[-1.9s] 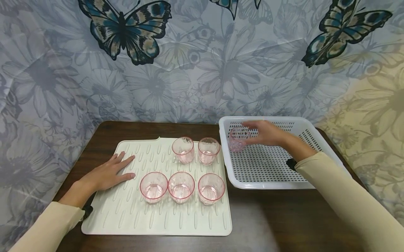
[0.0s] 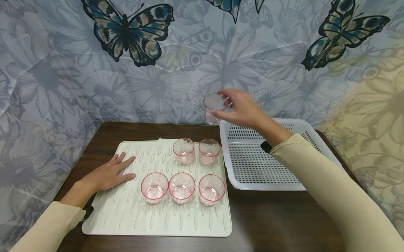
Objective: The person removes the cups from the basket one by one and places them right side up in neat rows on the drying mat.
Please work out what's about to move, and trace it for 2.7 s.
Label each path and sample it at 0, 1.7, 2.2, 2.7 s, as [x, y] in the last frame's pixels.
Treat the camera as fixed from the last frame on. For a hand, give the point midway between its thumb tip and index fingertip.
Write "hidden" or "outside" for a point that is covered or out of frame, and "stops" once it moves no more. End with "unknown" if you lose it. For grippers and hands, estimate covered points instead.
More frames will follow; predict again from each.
clear pink cup: [215, 109] [159, 149] stops
right hand: [220, 103] [160, 147] stops

